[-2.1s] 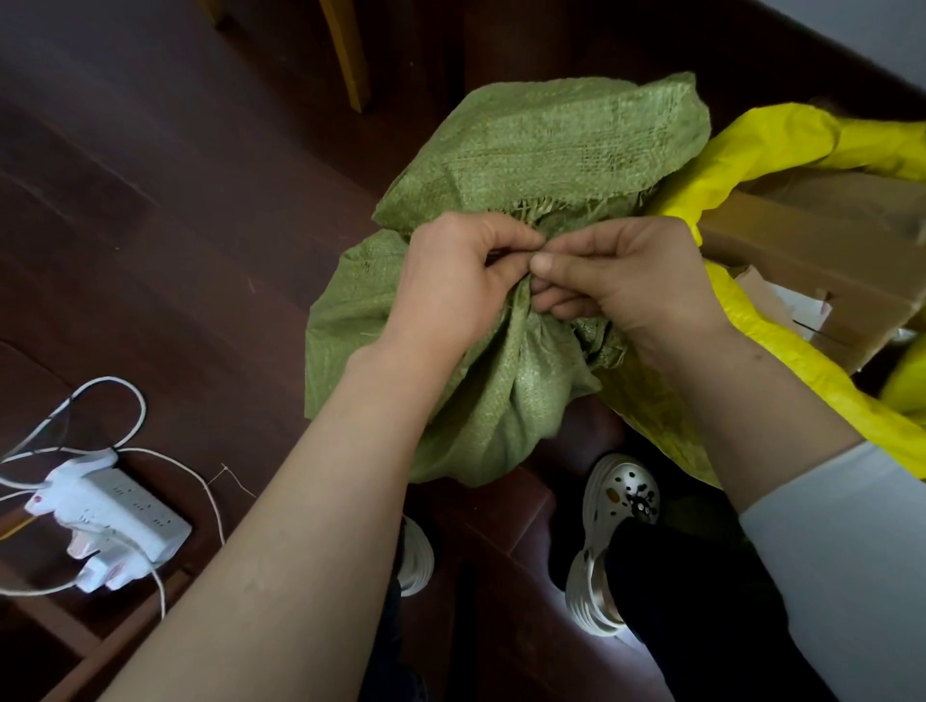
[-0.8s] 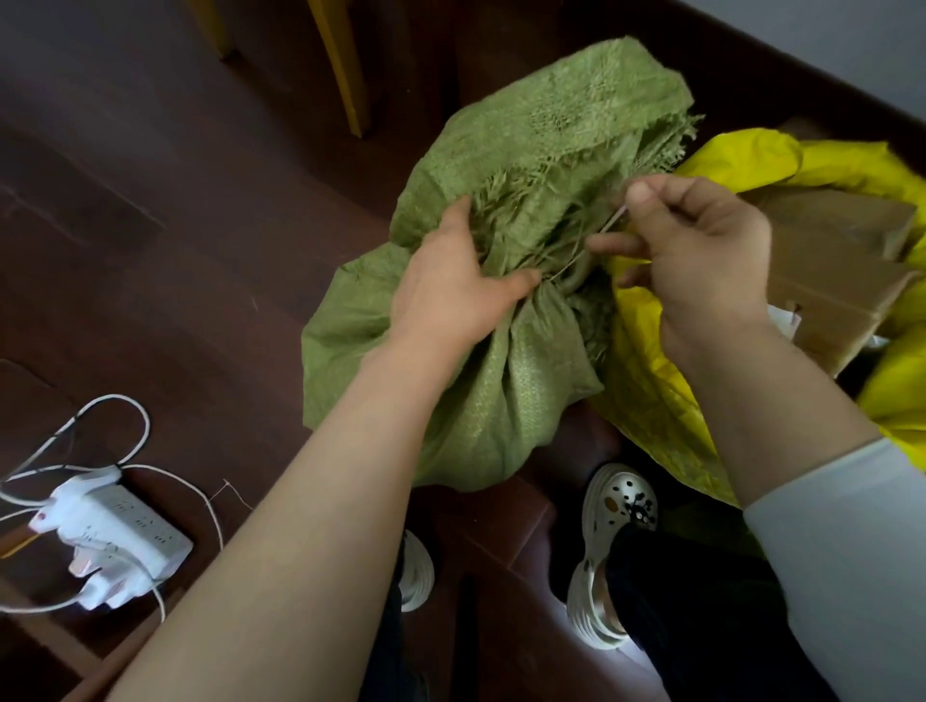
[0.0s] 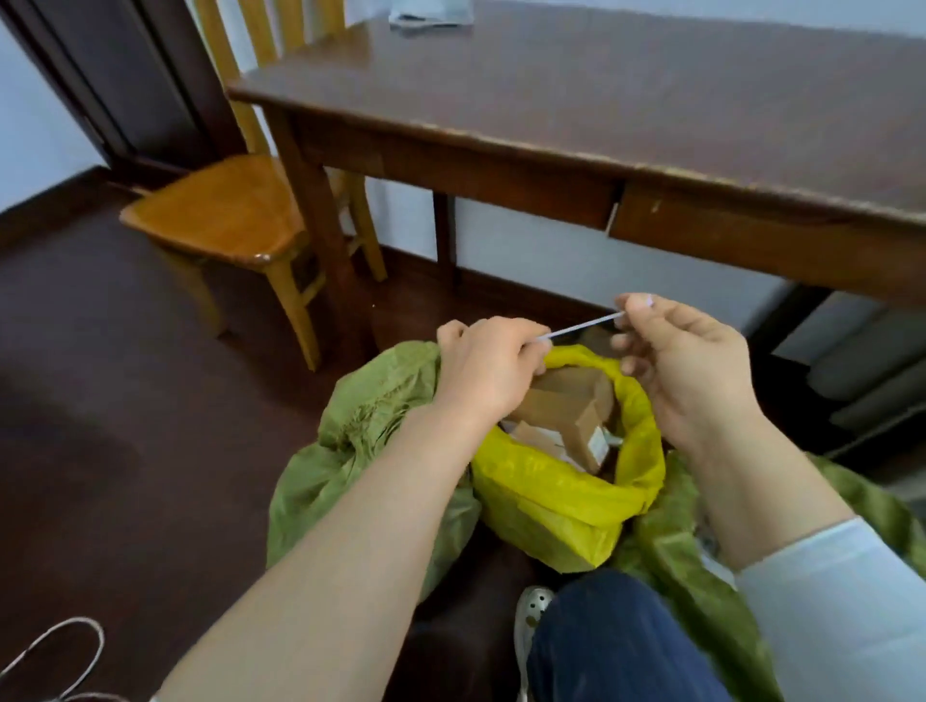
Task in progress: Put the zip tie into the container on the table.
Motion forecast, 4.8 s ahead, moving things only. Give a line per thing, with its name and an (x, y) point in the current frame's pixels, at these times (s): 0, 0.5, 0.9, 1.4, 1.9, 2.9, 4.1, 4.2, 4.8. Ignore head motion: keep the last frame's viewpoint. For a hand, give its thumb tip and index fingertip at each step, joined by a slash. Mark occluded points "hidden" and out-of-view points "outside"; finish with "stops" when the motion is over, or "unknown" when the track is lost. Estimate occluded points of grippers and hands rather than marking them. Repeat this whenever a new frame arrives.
white zip tie: (580, 326) outside outside hidden hidden hidden hidden hidden hidden
green woven sack: (362, 449) (362, 449) (362, 449) (362, 449) (362, 449) (364, 463) (350, 436) stops
left hand: (544, 328)/(555, 331) outside/(921, 105) outside outside (697, 262)/(683, 234) (382, 457)/(367, 448) (371, 383)/(371, 416) (367, 425)/(354, 424) (338, 391)/(353, 420)
right hand: (631, 296)/(620, 301) outside outside outside (759, 237)/(737, 225) (419, 436)/(420, 429) (382, 453)/(380, 435) (390, 435)/(381, 426) (421, 406)/(428, 368)

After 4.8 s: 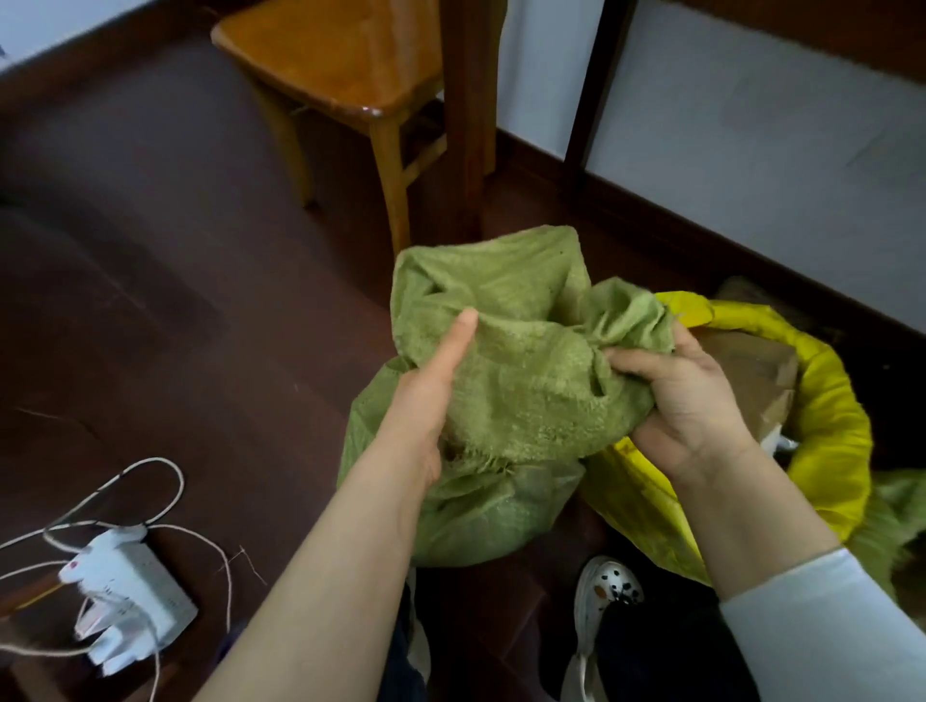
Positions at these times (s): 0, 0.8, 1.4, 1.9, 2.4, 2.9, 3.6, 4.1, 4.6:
green woven sack: (506, 391) (529, 480) (509, 440) (508, 436) (489, 445) (461, 437) (441, 417) (425, 431) (449, 438)
left hand: (491, 313)/(486, 351) (404, 346)/(449, 356) (286, 315)/(239, 258) (468, 458)/(493, 371) (387, 377)/(361, 373) (428, 264)/(413, 285) (425, 307)/(389, 342) (394, 288)/(405, 331) (301, 311)/(268, 317)
right hand: (596, 357)/(609, 303) (516, 424)/(519, 280) (691, 279)/(664, 292) (576, 232)/(603, 262) (627, 246)/(614, 262) (532, 260)/(591, 249) (583, 199)/(580, 154) (477, 377)/(525, 342) (561, 310)/(558, 342)

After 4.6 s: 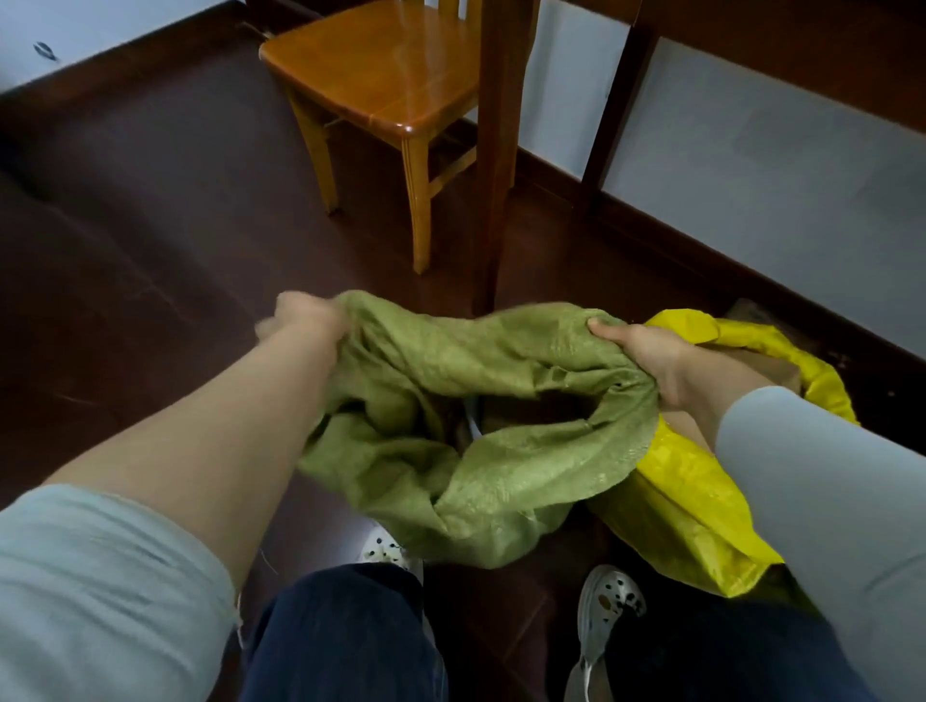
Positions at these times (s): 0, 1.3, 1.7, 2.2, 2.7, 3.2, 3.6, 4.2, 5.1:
green woven sack: (477, 427) (505, 446) (510, 448) (480, 442) (473, 414) (468, 355) (479, 417) (453, 428) (458, 429)
left hand: (339, 306)/(306, 311) (483, 297)/(482, 257) (516, 335)/(496, 352) (465, 363)/(379, 324) (427, 436)/(437, 430) (317, 312)/(368, 306) (347, 374)/(375, 381) (380, 404)/(396, 428) (316, 361)/(343, 375)
right hand: (583, 316)/(578, 346) (579, 340)/(576, 359) (565, 322)/(582, 297) (592, 393)/(584, 400) (593, 388)/(575, 381) (624, 335)/(606, 338) (619, 370)/(648, 365) (467, 343)/(457, 349) (585, 432)/(536, 365)

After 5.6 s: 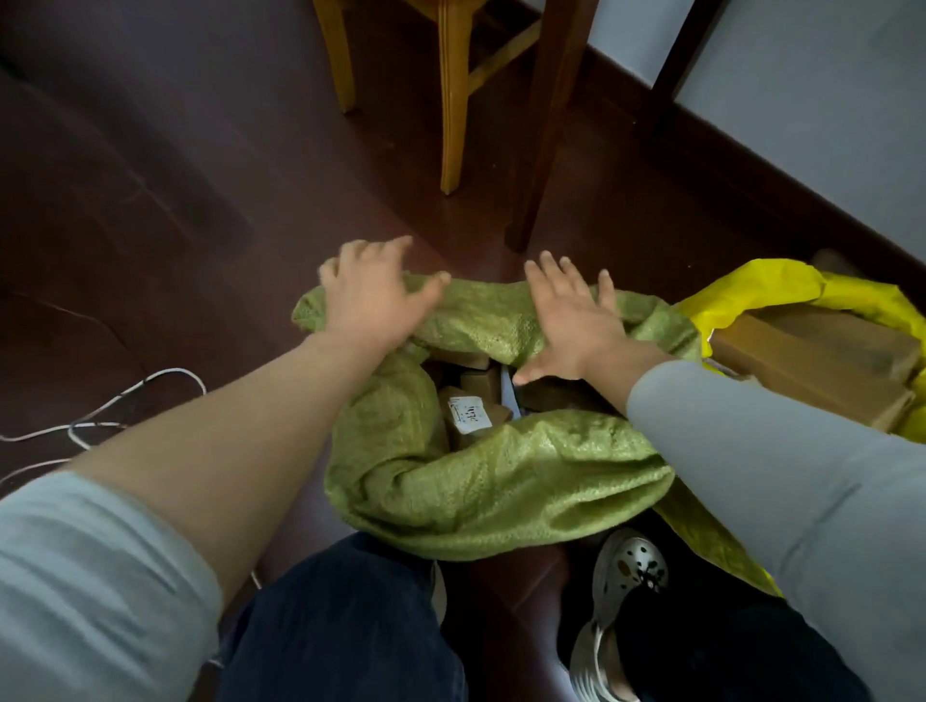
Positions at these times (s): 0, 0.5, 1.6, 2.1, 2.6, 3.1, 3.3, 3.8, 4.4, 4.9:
green woven sack: (492, 412) (518, 399) (494, 369) (499, 340) (503, 378) (491, 346) (496, 345) (498, 362) (509, 390) (491, 380)
left hand: (447, 270)/(404, 226) (480, 276)/(444, 284) (497, 405)/(521, 388) (501, 446)/(472, 426) (455, 386)/(362, 414) (334, 360)/(396, 368) (334, 361)/(397, 367) (353, 362)/(409, 374) (500, 290)/(467, 276) (417, 248)/(413, 277)
right hand: (518, 379)/(532, 260) (557, 277)/(577, 272) (671, 352)/(664, 345) (667, 314)/(636, 317) (585, 342)/(549, 266) (558, 422)/(537, 411) (497, 347)/(477, 322) (498, 266)/(475, 256) (476, 262)/(478, 266) (597, 325)/(584, 287)

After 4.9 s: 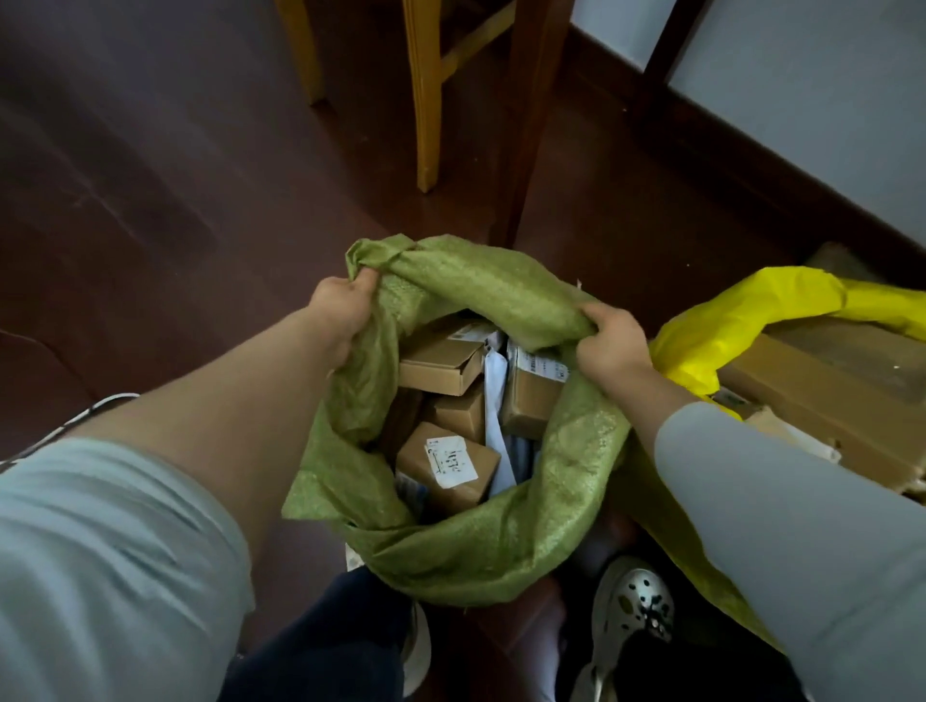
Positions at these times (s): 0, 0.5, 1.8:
green woven sack: (470, 412) (485, 428) (475, 424)
left hand: (378, 261)/(376, 293) (352, 310)/(376, 322) (435, 520)/(426, 366)
right hand: (591, 346)/(576, 300) (603, 265)/(619, 285) (577, 412)/(573, 334)

